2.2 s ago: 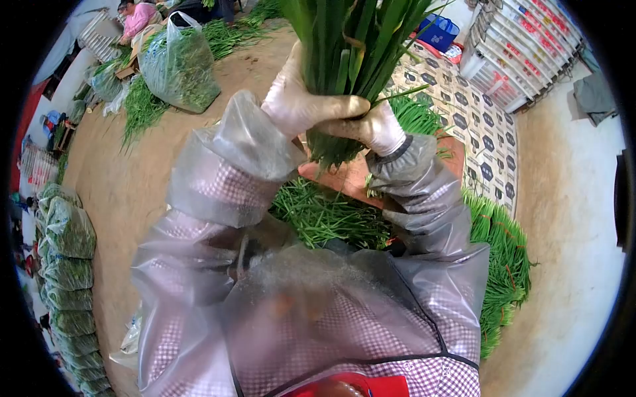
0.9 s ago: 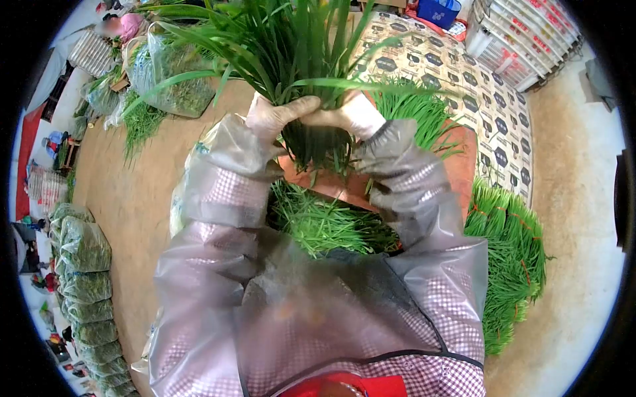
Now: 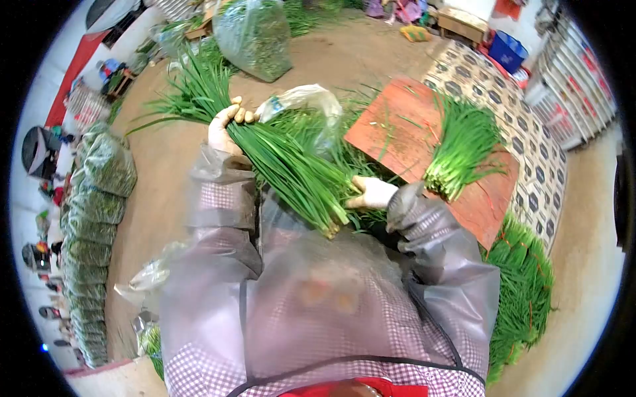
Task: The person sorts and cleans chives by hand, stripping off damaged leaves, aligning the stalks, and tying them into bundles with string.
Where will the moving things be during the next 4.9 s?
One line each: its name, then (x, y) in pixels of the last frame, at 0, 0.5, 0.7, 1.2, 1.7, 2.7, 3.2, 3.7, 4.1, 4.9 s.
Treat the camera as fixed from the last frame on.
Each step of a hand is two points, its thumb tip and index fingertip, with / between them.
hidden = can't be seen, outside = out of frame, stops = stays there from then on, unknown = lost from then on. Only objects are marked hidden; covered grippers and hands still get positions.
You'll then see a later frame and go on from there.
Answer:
bunch of green chives: (266, 149) (242, 167) (245, 171) (255, 170) (246, 171) (254, 166) (251, 173) (255, 169) (260, 166) (269, 171)
left hand: (234, 107)/(236, 100) (209, 142)/(208, 136) (215, 147)/(214, 142) (233, 145)/(232, 142) (233, 150)/(236, 141) (246, 142)/(254, 136) (218, 149)/(219, 144) (221, 160)/(222, 156) (228, 157)/(230, 153) (226, 160)/(227, 164)
right hand: (347, 203)/(343, 186) (298, 181)/(302, 168) (318, 171)/(314, 174) (299, 174)/(303, 150) (300, 174)/(295, 158) (321, 149)/(321, 119) (343, 219)/(332, 203) (394, 207)/(394, 203) (343, 199)/(336, 191) (357, 168)/(352, 167)

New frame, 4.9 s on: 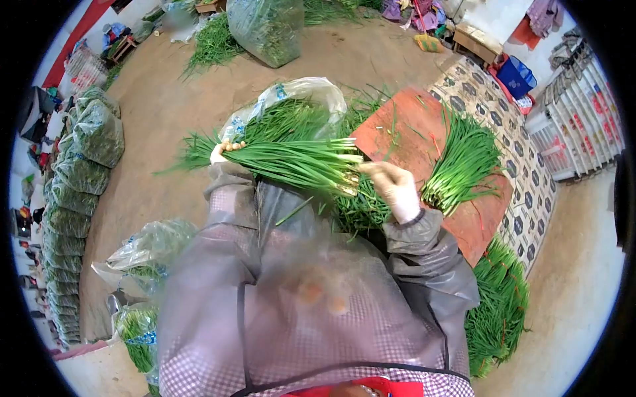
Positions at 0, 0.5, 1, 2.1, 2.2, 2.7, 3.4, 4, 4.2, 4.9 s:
bunch of green chives: (268, 159) (270, 161) (270, 163) (271, 167) (270, 166) (269, 165) (267, 162) (269, 159) (265, 166) (257, 174)
left hand: (224, 141)/(225, 146) (225, 142)/(226, 145) (226, 140)/(227, 138) (224, 145)/(225, 143) (224, 145)/(225, 145) (226, 140)/(228, 140) (222, 142)/(224, 143) (225, 152)/(225, 150) (216, 152)/(216, 150) (208, 149)/(207, 144)
right hand: (370, 173)/(363, 170) (375, 184)/(369, 181) (368, 191)/(367, 195) (387, 160)/(381, 169) (408, 168)/(400, 176) (355, 184)/(364, 189) (404, 167)/(396, 176) (316, 194)/(306, 195) (403, 195)/(393, 204) (394, 192)/(387, 197)

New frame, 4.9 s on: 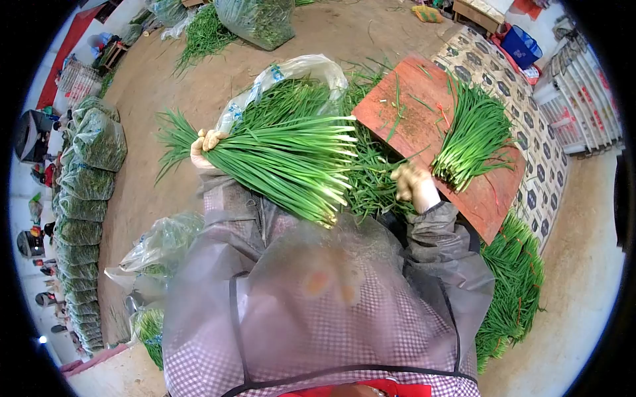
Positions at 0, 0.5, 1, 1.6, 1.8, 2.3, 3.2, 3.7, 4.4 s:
bunch of green chives: (256, 161) (251, 156) (241, 157) (257, 162) (259, 162) (260, 163) (260, 156) (264, 148) (266, 150)
left hand: (202, 141)/(200, 136) (206, 132)/(204, 127) (209, 131)/(211, 125) (196, 145)/(197, 141) (200, 145)/(201, 142) (200, 146)/(202, 141) (208, 138)/(208, 136) (215, 133)/(217, 136) (213, 138)/(213, 139)
right hand: (403, 169)/(396, 175) (297, 158)/(300, 144) (292, 142)/(292, 138) (380, 196)/(385, 173) (344, 184)/(343, 188) (361, 169)/(359, 177) (402, 199)/(411, 193) (382, 162)/(373, 171) (400, 193)/(405, 192)

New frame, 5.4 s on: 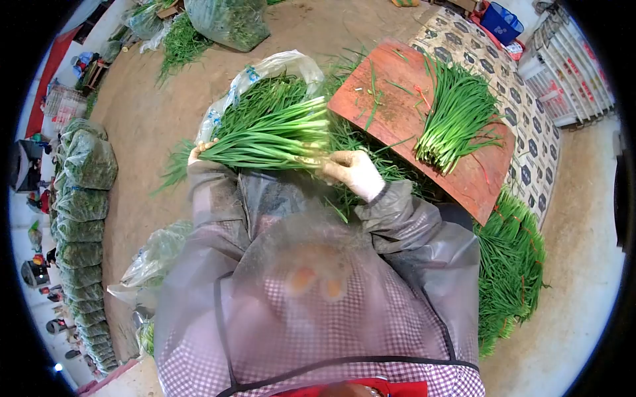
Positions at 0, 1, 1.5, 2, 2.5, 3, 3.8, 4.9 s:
bunch of green chives: (248, 146) (241, 144) (224, 141) (198, 138) (385, 94) (447, 112) stops
left hand: (200, 149)/(202, 150) (191, 140)/(192, 143) (158, 131)/(157, 129) (156, 103)/(157, 102) (443, 95)/(422, 46) (323, 82)/(327, 76) (340, 85)/(342, 84) (367, 97)/(375, 100)
right hand: (321, 172)/(318, 169) (360, 160)/(354, 164) (329, 153)/(353, 109) (377, 174)/(385, 145) (345, 103)/(352, 57) (483, 95)/(470, 68) (491, 98)/(481, 78) (486, 97)/(476, 76)

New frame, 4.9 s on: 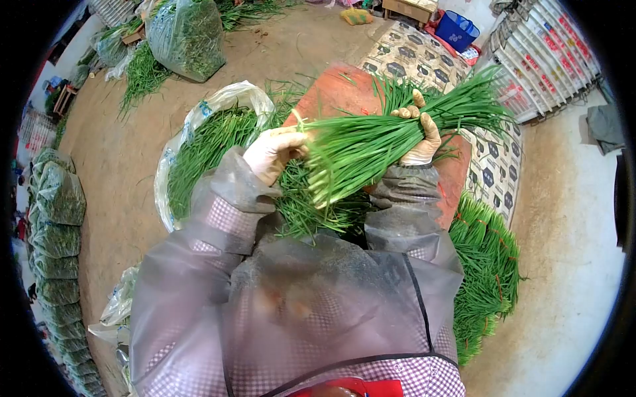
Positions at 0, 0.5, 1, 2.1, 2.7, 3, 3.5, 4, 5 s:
bunch of green chives: (388, 137) (386, 132) (399, 134) (396, 138) (409, 139) (403, 140) (401, 142) (400, 139) (394, 139)
left hand: (299, 136)/(308, 138) (311, 172)/(328, 158) (294, 200)/(303, 174) (331, 171)/(329, 165) (245, 221)/(249, 216) (333, 168)/(341, 171) (334, 184)/(333, 165) (321, 170)/(322, 167) (348, 152)/(346, 146)
right hand: (427, 117)/(417, 95) (431, 117)/(421, 94) (446, 120)/(439, 99) (438, 121)/(428, 94) (456, 129)/(448, 106) (454, 127)/(445, 102) (443, 122)/(435, 101) (442, 123)/(434, 104) (430, 120)/(421, 99)

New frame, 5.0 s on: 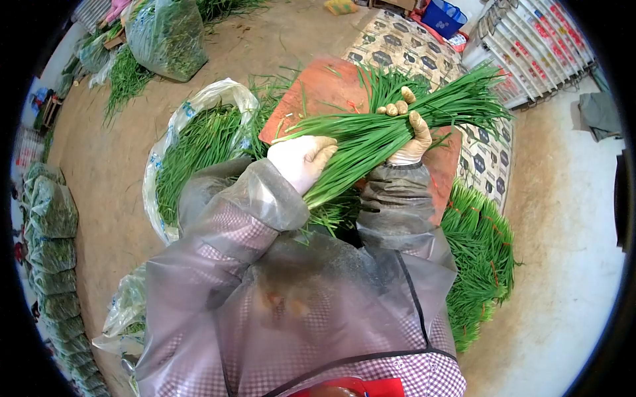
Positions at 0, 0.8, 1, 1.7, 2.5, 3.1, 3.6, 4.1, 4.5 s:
bunch of green chives: (380, 135) (380, 140) (383, 138) (382, 150) (346, 122) (247, 177) (241, 170) (248, 161) (251, 160)
left hand: (332, 151)/(331, 144) (279, 143)/(290, 153) (245, 182)/(253, 191) (263, 149)/(265, 132) (295, 143)/(293, 101) (240, 175)/(276, 162) (244, 181)/(265, 167) (253, 187)/(275, 168) (258, 185)/(279, 166)
right hand: (417, 115)/(408, 92) (426, 117)/(413, 94) (433, 118)/(423, 94) (442, 126)/(429, 94) (332, 100)/(329, 86) (212, 159)/(240, 138) (229, 122)/(262, 103) (297, 31)/(291, 15) (272, 68)/(258, 62)

